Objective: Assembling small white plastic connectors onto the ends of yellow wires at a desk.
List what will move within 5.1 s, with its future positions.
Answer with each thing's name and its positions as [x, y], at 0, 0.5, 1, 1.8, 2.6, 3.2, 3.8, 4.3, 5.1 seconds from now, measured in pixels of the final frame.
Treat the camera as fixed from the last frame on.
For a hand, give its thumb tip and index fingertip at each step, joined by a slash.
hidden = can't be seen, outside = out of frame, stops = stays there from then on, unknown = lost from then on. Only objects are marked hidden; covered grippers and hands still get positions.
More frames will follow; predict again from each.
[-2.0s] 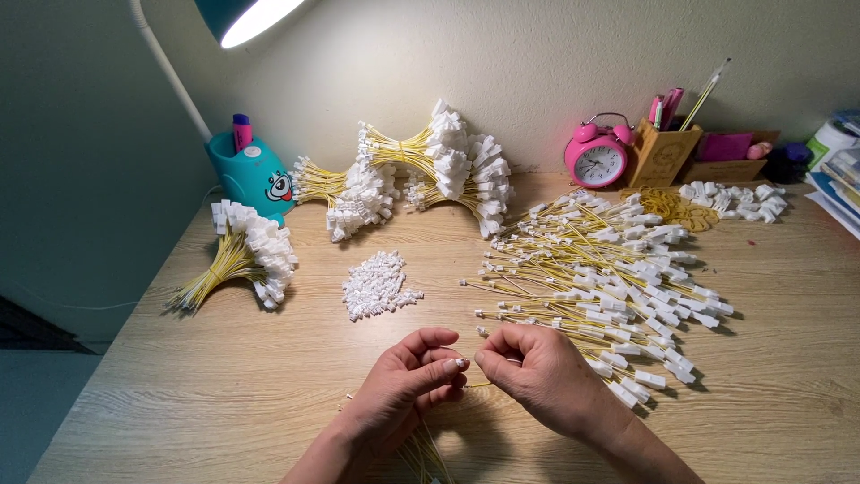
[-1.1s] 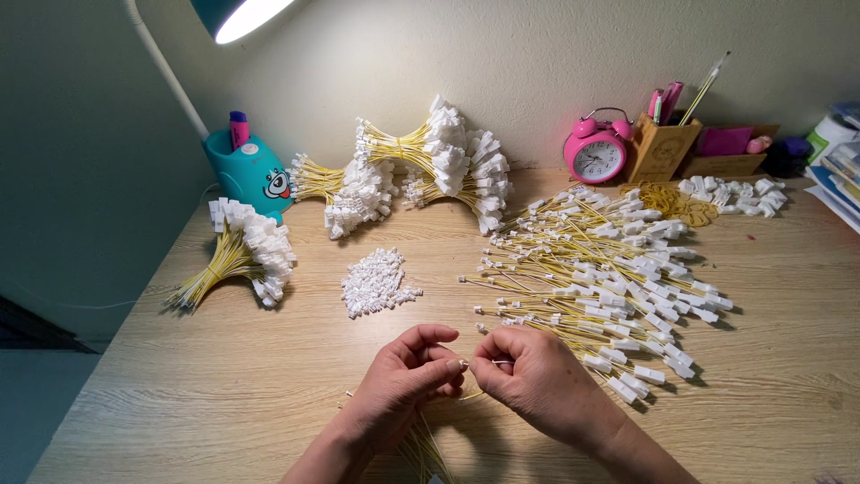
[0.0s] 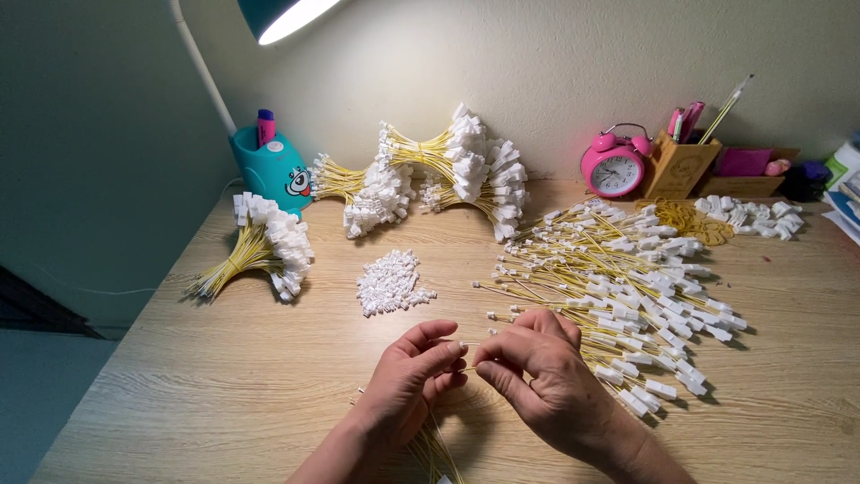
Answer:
yellow wire with white plug: [473, 368] [483, 354] [483, 357] [520, 337] [550, 380] [550, 380] hidden hidden hidden
yellow wire with white plug: hidden hidden hidden [450, 459] [474, 481] [474, 435] [534, 364] [513, 356] [506, 371]
small white connector: [464, 346] [470, 355] [471, 358] [492, 333] [511, 333] [511, 333] hidden hidden hidden
left hand: [458, 346]/[453, 329] [463, 357]/[461, 332] [464, 359]/[463, 335] [444, 334]/[445, 317] [497, 407]/[472, 352] [484, 381]/[464, 335] [497, 423]/[474, 327] [467, 340]/[489, 345] [463, 340]/[473, 345]
right hand: [476, 370]/[472, 370] [487, 357]/[494, 363] [487, 361]/[493, 365] [516, 348]/[520, 329] outside [514, 465]/[521, 461] [574, 399]/[582, 401] [549, 391]/[554, 386] [535, 398]/[535, 377]

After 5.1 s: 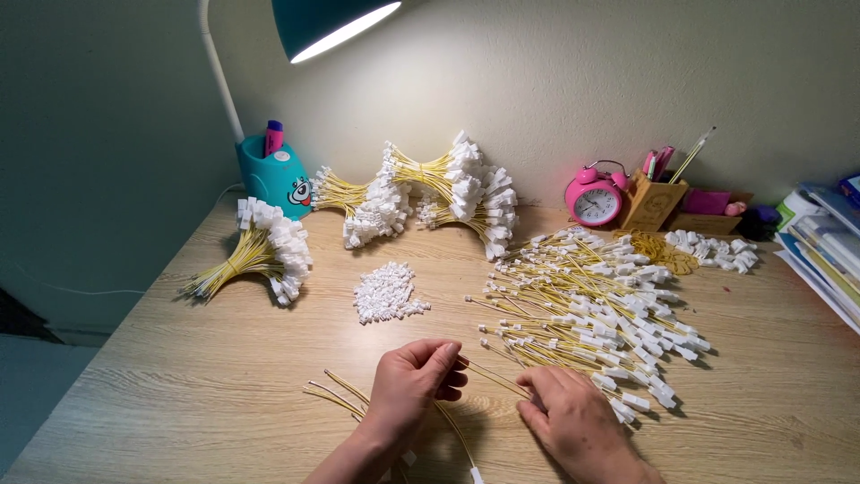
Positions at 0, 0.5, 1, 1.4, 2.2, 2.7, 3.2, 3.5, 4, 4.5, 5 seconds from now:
yellow wire with white plug: [494, 378] [471, 354] [467, 367] [468, 365] [482, 358] [480, 360] [480, 363] [482, 361] [484, 362] [484, 365] [485, 369]
small white connector: hidden hidden hidden hidden [470, 354] [452, 344] [462, 348] [465, 355] [466, 358] stops
left hand: [456, 346]/[465, 351] [463, 356]/[471, 348] [426, 307]/[420, 311] [435, 306]/[429, 305] [472, 359]/[473, 363] [452, 344]/[459, 336] [461, 352]/[461, 343] [464, 354]/[462, 344] [468, 360]/[460, 343] [469, 364]/[463, 344] [467, 367]/[465, 351]
right hand: [519, 406]/[519, 386] [464, 360]/[456, 362] [473, 369]/[481, 379] [474, 367]/[482, 378] [486, 362]/[481, 366] [484, 365]/[482, 370] [484, 369]/[489, 378] [488, 367]/[490, 376] stops

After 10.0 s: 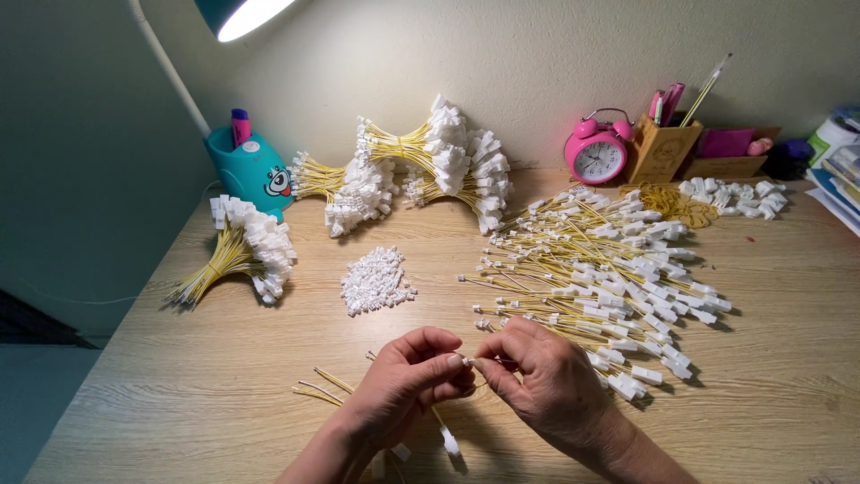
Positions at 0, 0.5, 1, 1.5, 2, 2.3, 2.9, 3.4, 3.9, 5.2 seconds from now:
yellow wire with white plug: [477, 363] [476, 365] [479, 357] [486, 375] [485, 379] [486, 379] [484, 383] [483, 386] [481, 386] [479, 355]
small white connector: [466, 360] [466, 361] [466, 352] [449, 338] [465, 351] [464, 351] [467, 356] [471, 359] [471, 358] [467, 351]
left hand: [458, 361]/[455, 346] [457, 362]/[454, 347] [458, 346]/[470, 353] [442, 337]/[451, 339] [459, 348]/[465, 356] [458, 349]/[465, 357] [463, 351]/[468, 362] [467, 355]/[470, 368] [468, 353]/[472, 366] [459, 347]/[468, 360]

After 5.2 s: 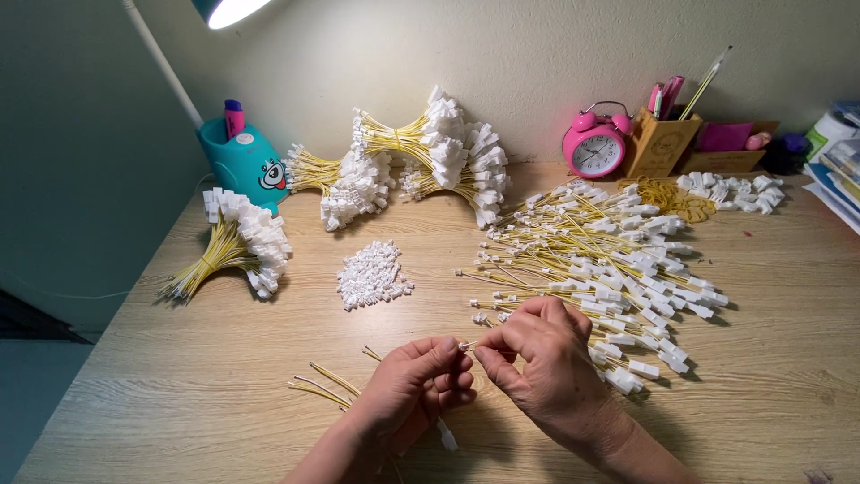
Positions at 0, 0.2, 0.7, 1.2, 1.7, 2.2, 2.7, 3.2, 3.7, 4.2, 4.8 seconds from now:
right hand: [478, 354]/[486, 357] [474, 353]/[487, 357] [476, 351]/[485, 352] [476, 355]/[484, 353] [474, 353]/[484, 353] [476, 356]/[485, 357] [476, 357]/[486, 362] [497, 344]/[509, 350] [483, 358]/[491, 360] [481, 359]/[489, 361] [488, 356]/[494, 357]

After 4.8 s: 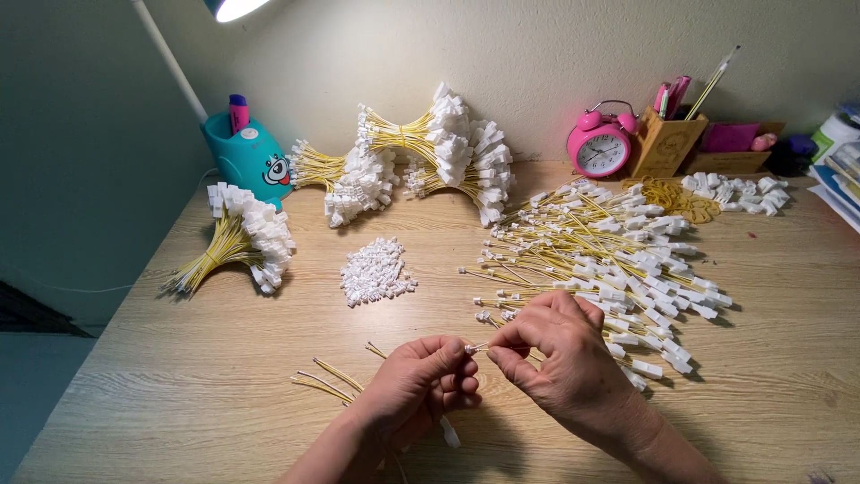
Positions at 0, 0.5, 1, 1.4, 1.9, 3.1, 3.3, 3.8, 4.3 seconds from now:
yellow wire with white plug: [484, 347] [483, 349] [483, 349] [484, 351] [482, 351] [537, 358] hidden hidden hidden
yellow wire with white plug: [441, 415] [441, 415] [441, 415] [441, 415] [441, 415] [425, 390] [463, 370] [450, 309] [456, 337]
small white connector: [470, 348] [473, 351] [474, 351] [475, 352] [475, 351] [498, 337] hidden hidden hidden
left hand: [465, 343]/[468, 358] [466, 345]/[467, 361] [466, 344]/[469, 362] [466, 346]/[470, 362] [466, 347]/[469, 363] [411, 303]/[414, 289] [397, 299]/[398, 281] [474, 339]/[481, 324] [408, 297]/[412, 302]
right hand: [492, 353]/[498, 355] [489, 354]/[498, 357] [489, 355]/[496, 360] [489, 355]/[499, 361] [483, 355]/[493, 361] [435, 438]/[468, 419] [478, 382]/[493, 386] [497, 355]/[499, 361] [503, 368]/[507, 374]

